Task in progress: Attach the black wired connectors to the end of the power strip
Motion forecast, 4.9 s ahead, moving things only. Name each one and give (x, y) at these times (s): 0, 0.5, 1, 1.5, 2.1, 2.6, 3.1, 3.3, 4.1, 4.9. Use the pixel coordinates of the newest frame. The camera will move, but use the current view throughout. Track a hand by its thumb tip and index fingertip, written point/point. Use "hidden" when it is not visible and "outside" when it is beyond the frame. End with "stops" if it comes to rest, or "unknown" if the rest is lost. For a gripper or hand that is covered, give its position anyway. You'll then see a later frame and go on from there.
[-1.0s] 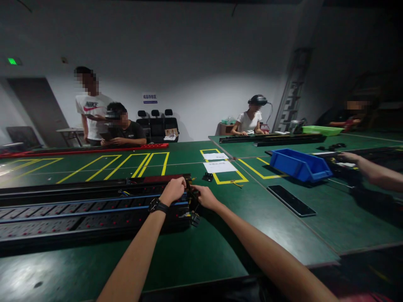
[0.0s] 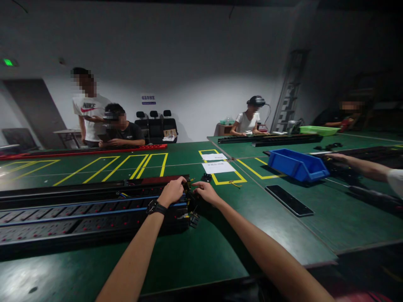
short yellow wire with connector: (234, 185) (228, 184) (223, 184) (221, 185) (214, 179) (201, 180) (191, 180) stops
right hand: (198, 190)/(192, 185) (228, 180)/(229, 178) (228, 182)/(226, 182) (226, 183)/(222, 184) (216, 176)/(215, 176) (202, 180)/(201, 179) (195, 179)/(193, 178) (196, 178)/(194, 178) (195, 179)/(193, 177) (196, 180)/(193, 181)

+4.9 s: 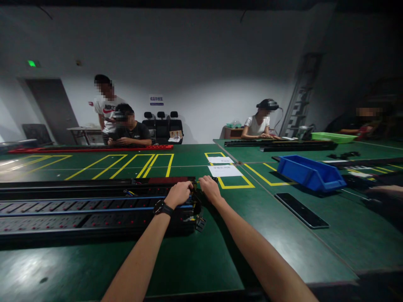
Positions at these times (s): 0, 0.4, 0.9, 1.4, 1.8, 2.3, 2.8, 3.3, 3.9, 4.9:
black plastic end cap: hidden hidden (211, 180) (212, 180) (212, 179) (209, 184) (211, 180) (204, 178) (202, 180) (200, 183)
right hand: (202, 182)/(199, 183) (203, 181)/(201, 179) (217, 182)/(212, 176) (213, 182)/(213, 173) (213, 183)/(212, 174) (210, 185)/(209, 179) (215, 182)/(213, 179) (206, 182)/(206, 174) (205, 183)/(203, 176) (201, 185)/(200, 183)

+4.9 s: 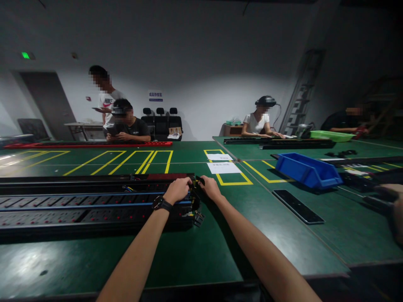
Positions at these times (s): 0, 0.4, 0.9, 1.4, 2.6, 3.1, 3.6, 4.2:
right hand: (200, 182)/(199, 180) (200, 183)/(198, 180) (200, 184)/(200, 181) (209, 176)/(208, 175) stops

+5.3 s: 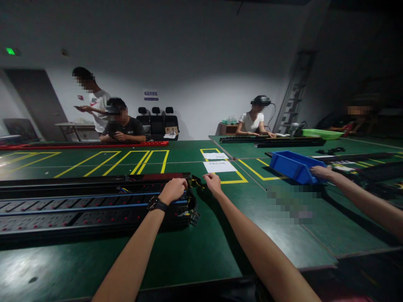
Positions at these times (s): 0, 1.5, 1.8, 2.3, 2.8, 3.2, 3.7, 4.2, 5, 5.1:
black connector block: (194, 217) (194, 217) (194, 217) (194, 217) (194, 217) (195, 215) (214, 197) (219, 191) stops

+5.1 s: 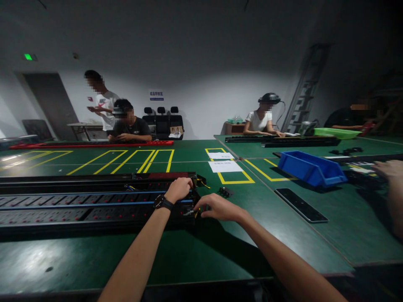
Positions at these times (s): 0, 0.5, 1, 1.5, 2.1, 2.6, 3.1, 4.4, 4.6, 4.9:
small black clip: hidden hidden (196, 211) (225, 184) (230, 190) stops
flat black cover plate: hidden hidden hidden hidden (197, 194) (221, 188) (237, 184) stops
right hand: (202, 216)/(194, 213) (203, 215)/(196, 213) (202, 214)/(190, 216) (227, 185)/(219, 185) (201, 197)/(194, 192) unknown

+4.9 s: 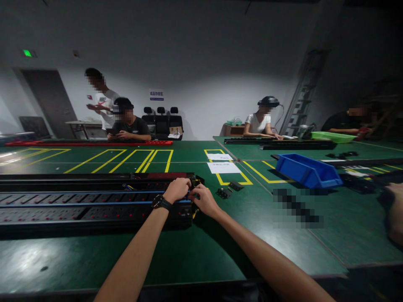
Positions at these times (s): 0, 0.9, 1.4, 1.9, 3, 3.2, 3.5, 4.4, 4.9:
short yellow wire with connector: (192, 196) (218, 177) (237, 180) (232, 186) (241, 191) stops
right hand: (191, 197)/(189, 197) (218, 174)/(217, 175) (239, 178)/(235, 176) (237, 188)/(231, 185) (198, 193)/(192, 184) (199, 191)/(194, 185) (200, 189)/(196, 184) stops

